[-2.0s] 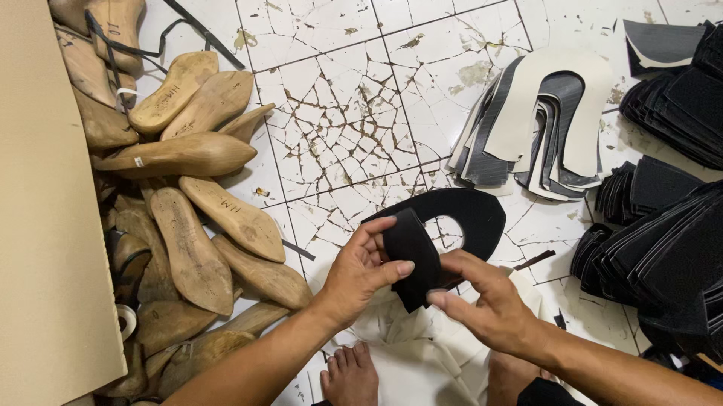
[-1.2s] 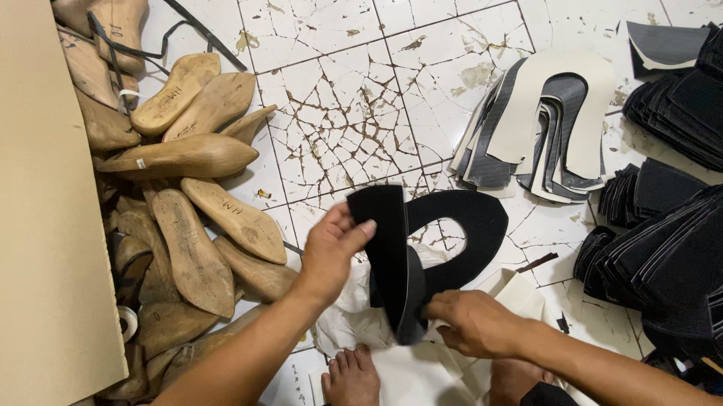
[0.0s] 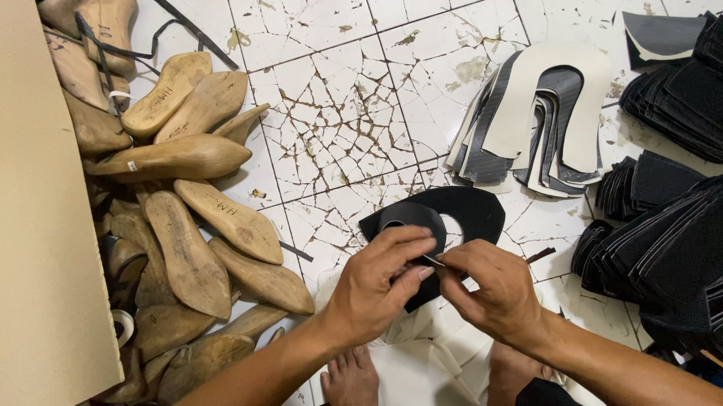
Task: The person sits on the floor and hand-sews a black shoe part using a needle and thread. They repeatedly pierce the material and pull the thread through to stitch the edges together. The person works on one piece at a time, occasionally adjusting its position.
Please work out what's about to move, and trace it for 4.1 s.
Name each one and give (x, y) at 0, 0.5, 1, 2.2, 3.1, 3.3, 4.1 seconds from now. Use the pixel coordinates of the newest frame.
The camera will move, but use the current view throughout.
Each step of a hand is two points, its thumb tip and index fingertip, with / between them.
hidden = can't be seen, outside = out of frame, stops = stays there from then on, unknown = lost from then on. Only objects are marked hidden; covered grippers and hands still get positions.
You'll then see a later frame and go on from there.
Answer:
black U-shaped shoe upper piece: (413, 239) (419, 247) (419, 247) (420, 246) (425, 253) (427, 252) (431, 248)
left hand: (426, 273)/(431, 244) (418, 282)/(428, 268) (418, 281)/(427, 267) (422, 277)/(426, 266) (423, 265)/(421, 249) (431, 272)/(430, 267) (430, 275)/(431, 275)
right hand: (443, 271)/(442, 257) (441, 283)/(429, 285) (443, 283)/(431, 284) (445, 283)/(433, 284) (448, 263)/(447, 273) stops

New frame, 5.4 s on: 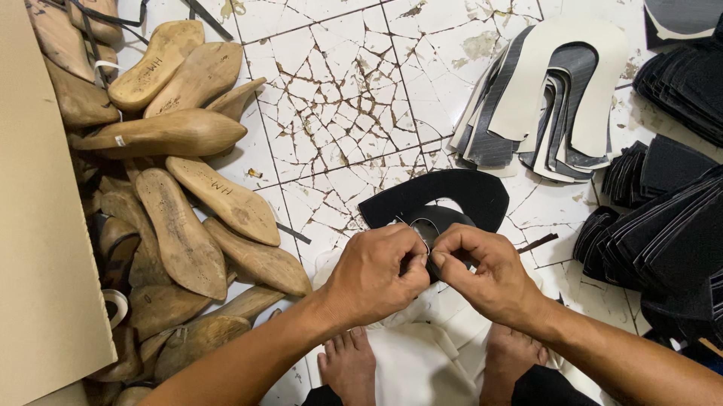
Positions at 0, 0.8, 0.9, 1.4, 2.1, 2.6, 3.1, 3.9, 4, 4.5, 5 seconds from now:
black U-shaped shoe upper piece: (430, 231) (431, 232) (431, 232) (431, 230) (416, 249) (429, 247) (407, 253) (406, 247) stops
left hand: (421, 261)/(414, 259) (424, 260)/(415, 262) (421, 262)/(414, 262) (422, 265)/(415, 267) (401, 235)/(399, 229) (412, 240)/(416, 237) (401, 236)/(409, 232) (417, 271)/(423, 262) (418, 269)/(423, 263) (419, 273)/(421, 266) (417, 280)/(421, 270)
right hand: (442, 262)/(439, 265) (436, 261)/(438, 254) (435, 265)/(436, 258) (439, 264)/(441, 260) (454, 241)/(433, 241) (476, 219)/(464, 227) (446, 283)/(451, 284) (438, 270)/(432, 281) (440, 270)/(433, 281) (438, 271)/(431, 281) (436, 276)/(429, 284)

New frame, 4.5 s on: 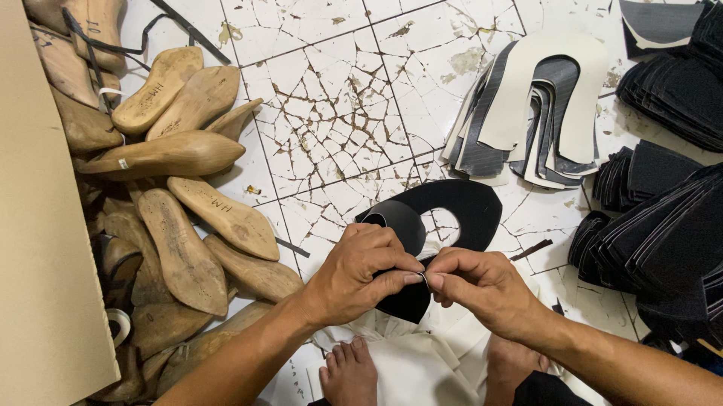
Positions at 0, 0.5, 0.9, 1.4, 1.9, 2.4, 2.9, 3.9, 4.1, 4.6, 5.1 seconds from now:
black U-shaped shoe upper piece: (402, 257) (402, 256) (402, 256) (402, 254) (402, 256) (402, 256) (403, 256) (401, 242) stops
left hand: (415, 282)/(417, 275) (414, 289)/(418, 279) (415, 287)/(415, 278) (419, 289)/(418, 278) (418, 291)/(419, 280) (419, 291)/(420, 280) (419, 291)/(418, 280) (420, 288)/(419, 288) (421, 289)/(423, 294) (425, 298)/(428, 302) (420, 294)/(421, 306)
right hand: (435, 279)/(428, 290) (433, 285)/(427, 293) (437, 286)/(429, 293) (442, 286)/(433, 293) (444, 289)/(432, 294) (444, 288)/(432, 294) (445, 290)/(433, 294) (443, 285)/(443, 283) (438, 295)/(438, 291) (435, 300)/(438, 296) (436, 302)/(437, 297)

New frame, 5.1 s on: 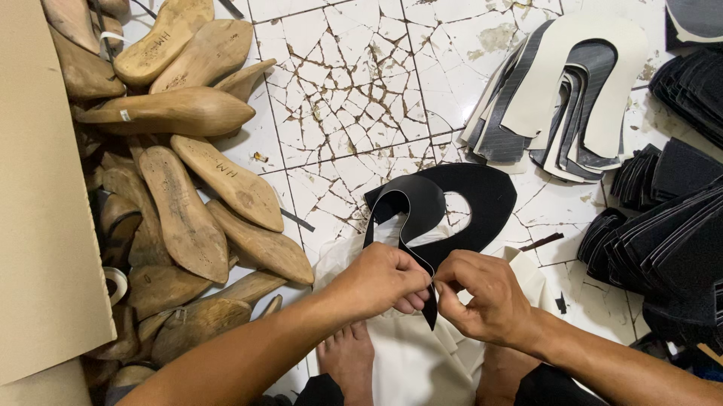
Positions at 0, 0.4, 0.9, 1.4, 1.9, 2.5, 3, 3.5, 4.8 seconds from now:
left hand: (424, 278)/(423, 289) (426, 288)/(422, 295) (429, 287)/(428, 291) (431, 286)/(427, 292) (429, 285)/(429, 293) (432, 290)/(424, 294) (424, 286)/(427, 290) (423, 288)/(424, 290) (427, 270)/(432, 262)

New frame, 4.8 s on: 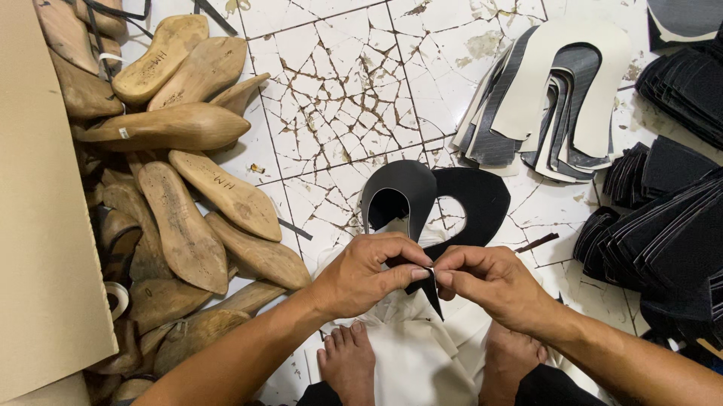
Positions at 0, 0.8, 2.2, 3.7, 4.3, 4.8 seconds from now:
black U-shaped shoe upper piece: (409, 214) (408, 210) (427, 192) (392, 239) (402, 255) (408, 263)
left hand: (423, 275)/(428, 266) (426, 272)/(428, 262) (407, 218)/(404, 195) (425, 181)/(436, 163) (439, 205)/(443, 206) (445, 230)/(446, 226)
right hand: (442, 277)/(434, 285) (445, 279)/(437, 279) (456, 290)/(450, 262) (452, 320)/(426, 306) (469, 213)/(460, 212) (478, 230)/(464, 238)

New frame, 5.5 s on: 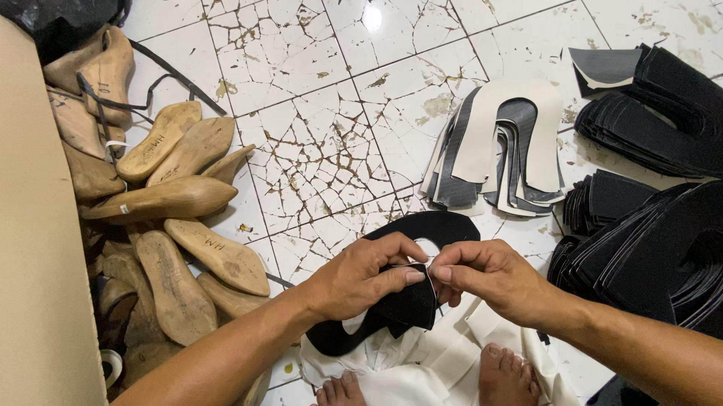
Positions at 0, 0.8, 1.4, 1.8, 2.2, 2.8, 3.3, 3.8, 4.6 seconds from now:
black U-shaped shoe upper piece: (390, 309) (403, 312) (403, 303) (410, 266) (407, 258) (409, 259) stops
left hand: (415, 278)/(421, 264) (419, 300)/(414, 289) (423, 291)/(419, 270) (424, 285)/(423, 293) (422, 281)/(420, 287) (416, 293)/(415, 297) (419, 291)/(420, 296) (426, 294)/(421, 298) (426, 294)/(422, 299)
right hand: (441, 272)/(431, 282) (439, 294)/(434, 307) (442, 289)/(442, 301) (441, 278)/(438, 289) (438, 285)/(436, 289) (438, 295)/(433, 297) (441, 294)/(438, 301) stops

